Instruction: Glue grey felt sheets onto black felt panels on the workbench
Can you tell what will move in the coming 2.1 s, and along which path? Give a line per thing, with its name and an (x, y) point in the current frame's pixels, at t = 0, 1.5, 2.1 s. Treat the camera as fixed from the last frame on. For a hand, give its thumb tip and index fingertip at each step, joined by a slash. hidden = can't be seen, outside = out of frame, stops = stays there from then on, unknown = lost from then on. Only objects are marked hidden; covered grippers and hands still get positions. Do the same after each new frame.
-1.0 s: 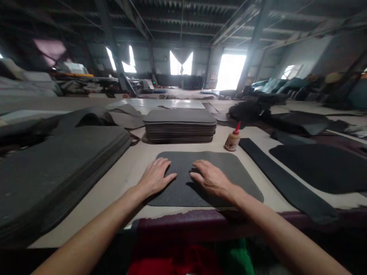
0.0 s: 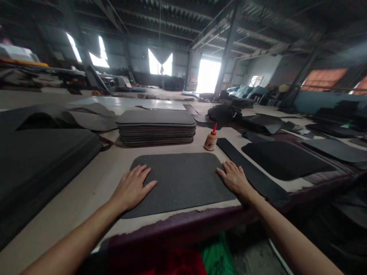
grey felt sheet with black backing: (179, 180) (164, 113) (157, 114)
left hand: (154, 182)/(150, 169) (112, 96)/(115, 101) (120, 121)/(127, 119)
right hand: (218, 170)/(223, 163) (203, 92)/(204, 100) (187, 123)/(181, 122)

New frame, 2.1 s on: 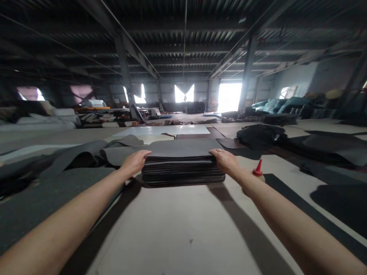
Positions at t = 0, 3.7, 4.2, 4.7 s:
black felt panel: (344, 205) outside outside outside
right hand: (217, 156)/(209, 154) outside outside outside/(266, 263)

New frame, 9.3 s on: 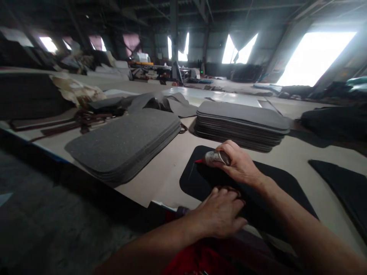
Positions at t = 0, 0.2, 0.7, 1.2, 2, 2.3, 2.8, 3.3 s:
glue bottle with red nozzle: (215, 159) (215, 150) (228, 145) (295, 165) outside outside outside (294, 222)
left hand: (249, 223)/(245, 205) (249, 224)/(247, 205) (248, 222)/(247, 205) (243, 218)/(246, 203) (242, 215)/(244, 201) (243, 214)/(244, 201) (245, 216)/(245, 202) (196, 173)/(202, 168)
right hand: (216, 161)/(216, 154) (215, 152)/(216, 146) (229, 147)/(231, 141) (289, 166)/(299, 160) (361, 208)/outside outside outside (295, 228)/(297, 212)

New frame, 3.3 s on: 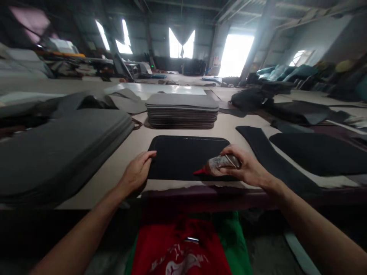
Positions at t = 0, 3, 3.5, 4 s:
glue bottle with red nozzle: (220, 165) (232, 126) stops
black felt strip: (270, 155) (263, 151) (262, 150) (278, 155)
right hand: (221, 169)/(222, 159) (254, 143)/(259, 142) (256, 140)/(261, 140) (275, 145)/(272, 145)

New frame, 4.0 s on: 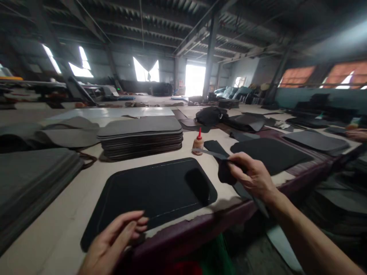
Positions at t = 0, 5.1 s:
black felt strip: (235, 172) (161, 209)

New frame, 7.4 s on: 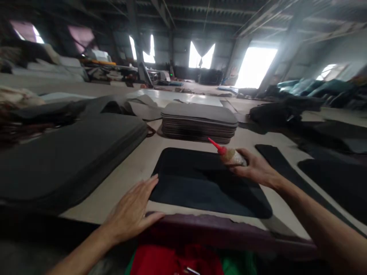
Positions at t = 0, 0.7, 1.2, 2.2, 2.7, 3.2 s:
glue bottle with red nozzle: hidden (173, 185) (163, 184) (159, 183) (193, 182) (256, 191)
left hand: (160, 211)/(159, 181) (155, 199)/(151, 172) stops

